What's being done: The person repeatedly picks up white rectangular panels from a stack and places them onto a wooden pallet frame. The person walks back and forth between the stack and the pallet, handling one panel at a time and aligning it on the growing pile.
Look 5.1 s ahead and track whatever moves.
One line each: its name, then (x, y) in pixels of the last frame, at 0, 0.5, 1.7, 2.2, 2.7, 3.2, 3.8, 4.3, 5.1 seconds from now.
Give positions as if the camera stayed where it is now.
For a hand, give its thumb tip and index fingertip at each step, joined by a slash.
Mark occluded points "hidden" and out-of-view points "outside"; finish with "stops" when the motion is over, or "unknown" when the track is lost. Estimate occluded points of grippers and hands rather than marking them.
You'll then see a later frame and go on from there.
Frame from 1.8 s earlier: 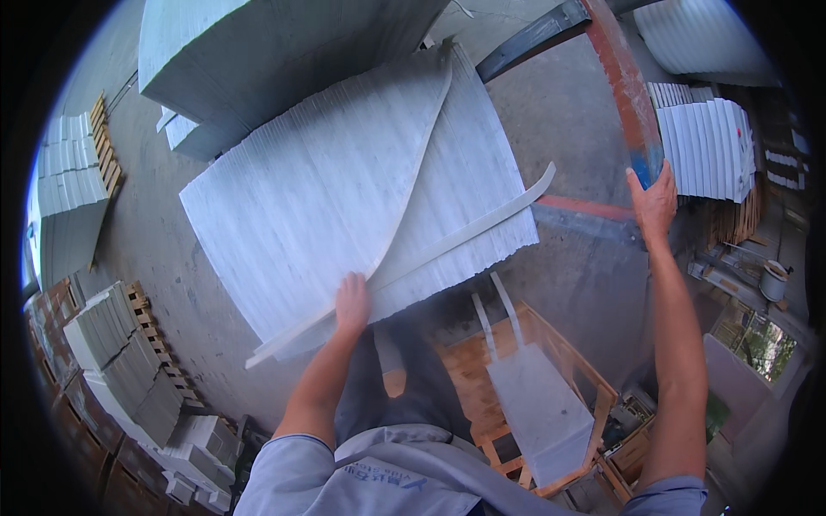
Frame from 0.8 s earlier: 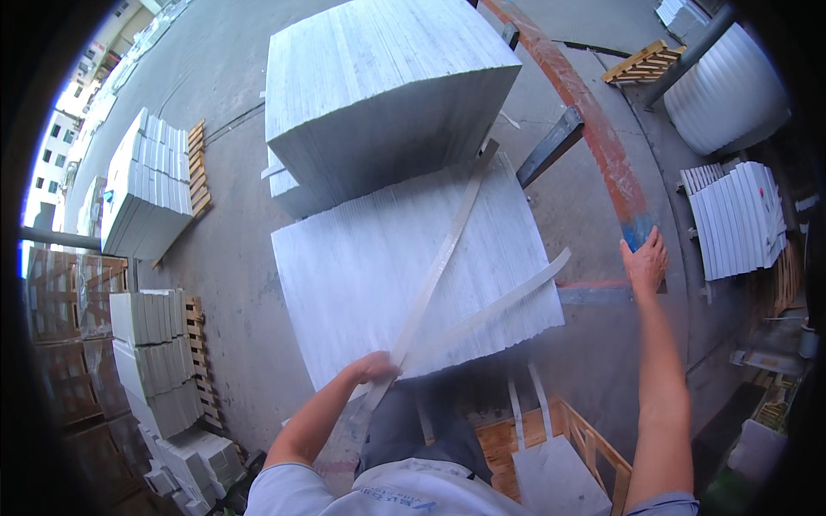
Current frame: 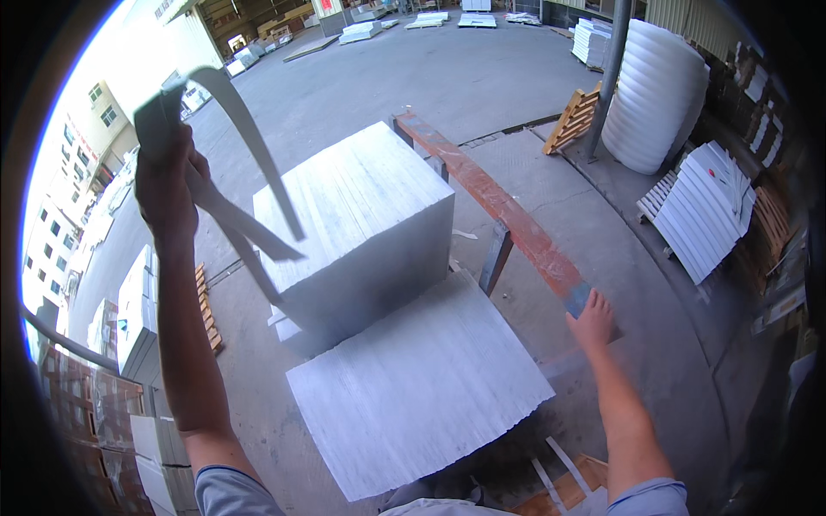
pair of long white foam strips: (222, 204) (331, 228) (349, 247) stops
left hand: (187, 134)/(190, 140) (302, 181)/(303, 190) (374, 496)/(373, 501) outside outside (269, 474)/(273, 474) (284, 474)/(285, 472) (286, 400)/(287, 399) (291, 370)/(295, 369)
right hand: (574, 313)/(597, 290) (573, 316)/(597, 291) (580, 308)/(600, 285) (537, 364)/(548, 346) (487, 511)/(491, 513) outside outside (357, 507)/(360, 510) (355, 494)/(362, 501)

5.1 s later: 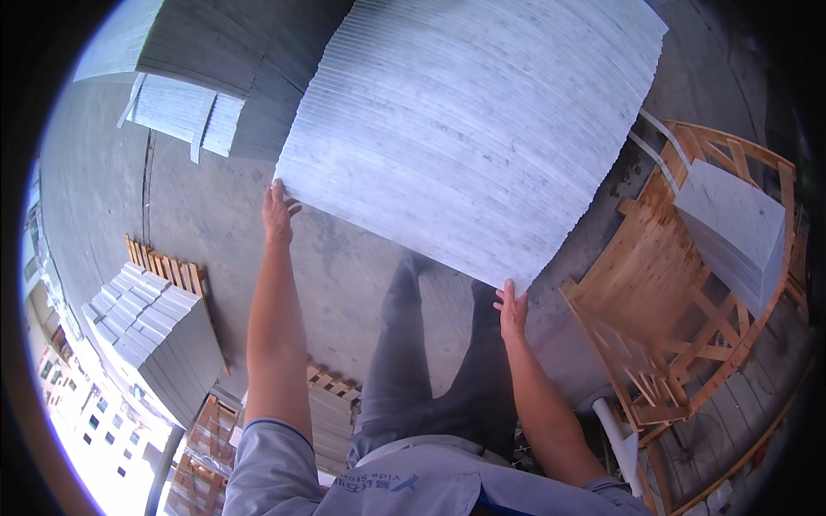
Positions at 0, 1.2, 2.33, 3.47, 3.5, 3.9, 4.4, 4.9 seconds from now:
white rectangular stone panel: (391, 241) (390, 260) (534, 391) (651, 304) (655, 302) (669, 284) (665, 260) (691, 248)
left hand: (276, 182)/(280, 180) (338, 230)/(337, 232) (478, 349)/(477, 336) (662, 236)/(648, 225) (667, 236)/(655, 227) (689, 229)/(683, 225) (677, 213)/(668, 207) (696, 237)/(688, 231)
right hand: (509, 283)/(515, 285) (482, 292)/(477, 289) (571, 461)/(570, 453) (635, 404)/(631, 393) (637, 401)/(633, 390) (642, 367)/(636, 359) (660, 331)/(652, 328) (699, 294)/(689, 288)

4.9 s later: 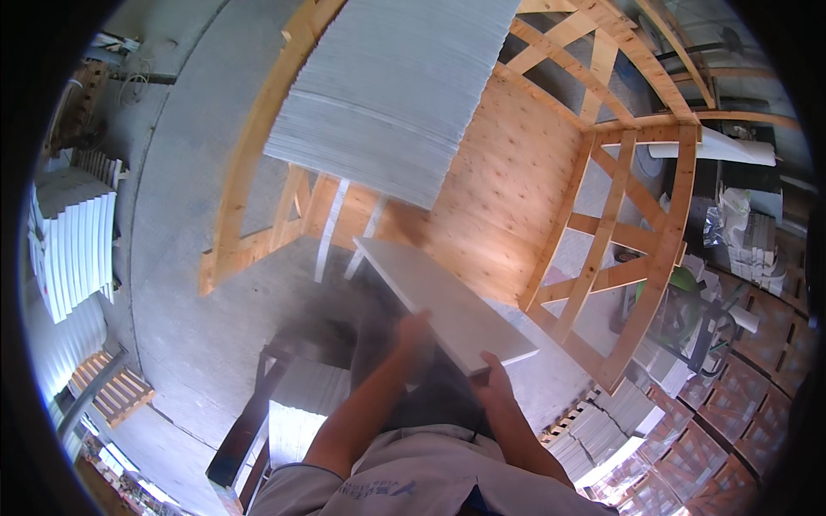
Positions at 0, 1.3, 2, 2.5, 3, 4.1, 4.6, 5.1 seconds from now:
white rectangular stone panel: (441, 304) (379, 290) (354, 265) (341, 237) (341, 233) (352, 181) (356, 175) (363, 178)
left hand: (426, 314)/(423, 318) (345, 313)/(343, 308) (311, 284)/(309, 283) (304, 250)/(297, 241) (285, 220)/(293, 224) (318, 164)/(329, 172) stops
right hand: (484, 358)/(480, 352) (432, 319)/(424, 325) (408, 297)/(403, 301) (393, 258)/(390, 261) (409, 245)/(391, 253) (483, 350)/(463, 354) (498, 353)/(484, 356) (448, 403)/(436, 401)

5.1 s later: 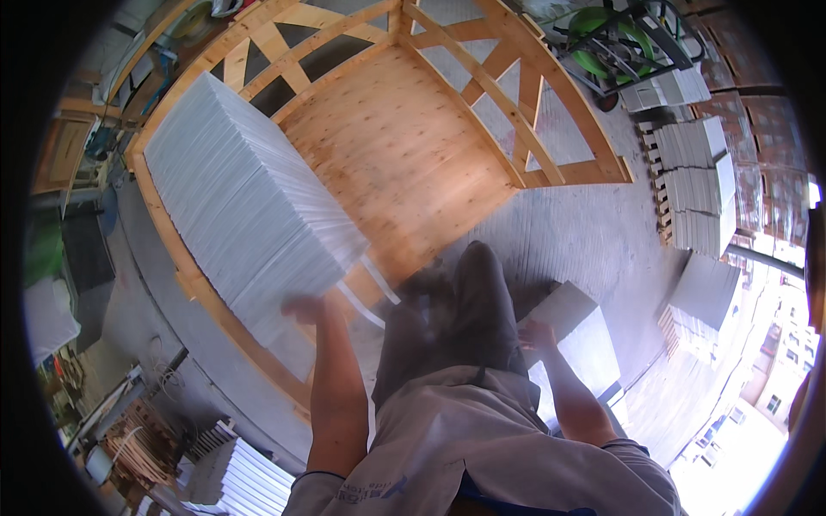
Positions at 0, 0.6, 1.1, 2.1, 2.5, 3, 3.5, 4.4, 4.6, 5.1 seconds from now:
left hand: (286, 308)/(303, 302) (299, 295)/(292, 310) (309, 299)/(289, 300) (412, 373)/(422, 371) (495, 367)/(499, 361) (574, 342)/(577, 335) (614, 301)/(613, 293) (637, 315)/(636, 308) (632, 333)/(629, 327) (617, 361)/(614, 351)
right hand: (531, 319)/(523, 326) (518, 317)/(510, 322) (522, 318)/(513, 324) (536, 218)/(536, 225) (539, 208)/(542, 211) (546, 227)/(548, 228) (530, 249)/(532, 244) (567, 253)/(568, 247) (592, 272)/(590, 264) (591, 305)/(580, 290)

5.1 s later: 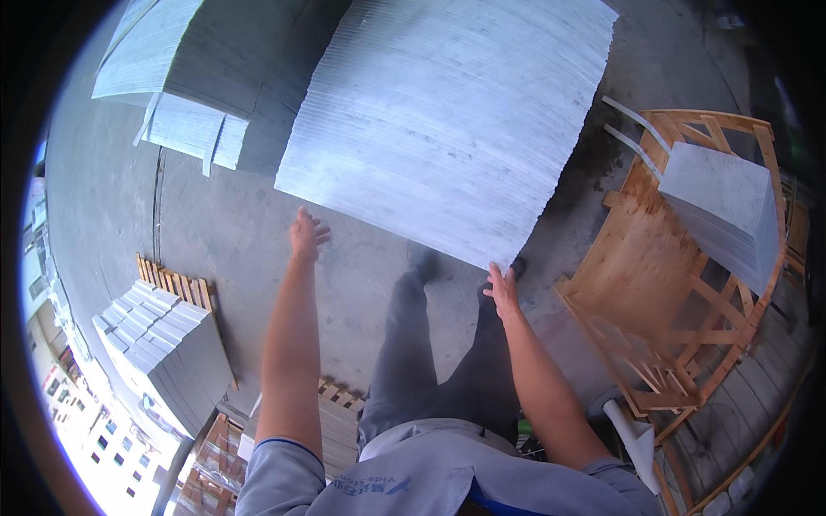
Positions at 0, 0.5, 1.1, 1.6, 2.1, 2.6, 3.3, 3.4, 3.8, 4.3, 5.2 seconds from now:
white rectangular stone panel: (387, 232) (386, 232) (382, 250) (383, 256) (437, 307) (534, 366) (610, 362) (622, 354) (663, 308) (701, 260) (701, 215)
left hand: (304, 208)/(311, 215) (332, 202)/(343, 209) (375, 241)/(373, 246) (370, 256)/(367, 260) (404, 309)/(403, 315) (467, 332)/(466, 329) (571, 307)/(560, 305) (584, 298)/(574, 297) (625, 247)/(615, 246) (666, 205)/(657, 201) (678, 180)/(669, 175)
right hand: (493, 265)/(503, 266) (487, 269)/(502, 277) (483, 286)/(482, 289) (475, 296)/(470, 298) (516, 346)/(508, 343) (561, 431)/(569, 417) (601, 436)/(608, 423) (614, 429)/(619, 417) (662, 389)/(662, 380) (717, 322)/(706, 315) (714, 222)/(712, 227)

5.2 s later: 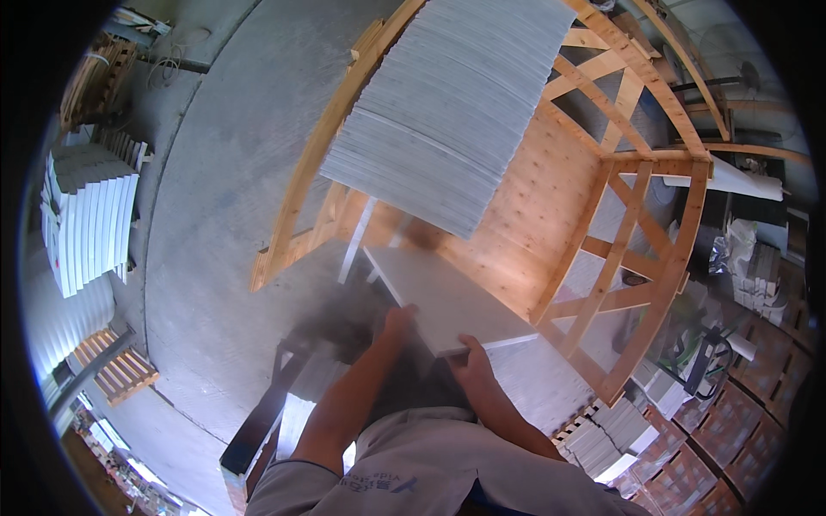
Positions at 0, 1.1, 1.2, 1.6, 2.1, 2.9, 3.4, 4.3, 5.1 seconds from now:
white rectangular stone panel: (447, 299) (399, 291) (399, 292) (391, 285) (379, 248) (385, 229) (387, 216) stops
left hand: (412, 311)/(408, 310) (359, 313)/(361, 311) (360, 311)/(363, 310) (349, 293)/(350, 293) (343, 258)/(336, 248) (321, 204)/(340, 203) (331, 187)/(347, 189) (402, 383)/(404, 384) (442, 441)/(446, 440)
right hand: (451, 354)/(458, 340) (447, 336)/(452, 322) (446, 338)/(449, 325) (435, 340)/(446, 324) (436, 290)/(431, 282) (439, 270)/(429, 265) (470, 329)/(460, 330) (541, 358)/(539, 360) (522, 384)/(520, 383)

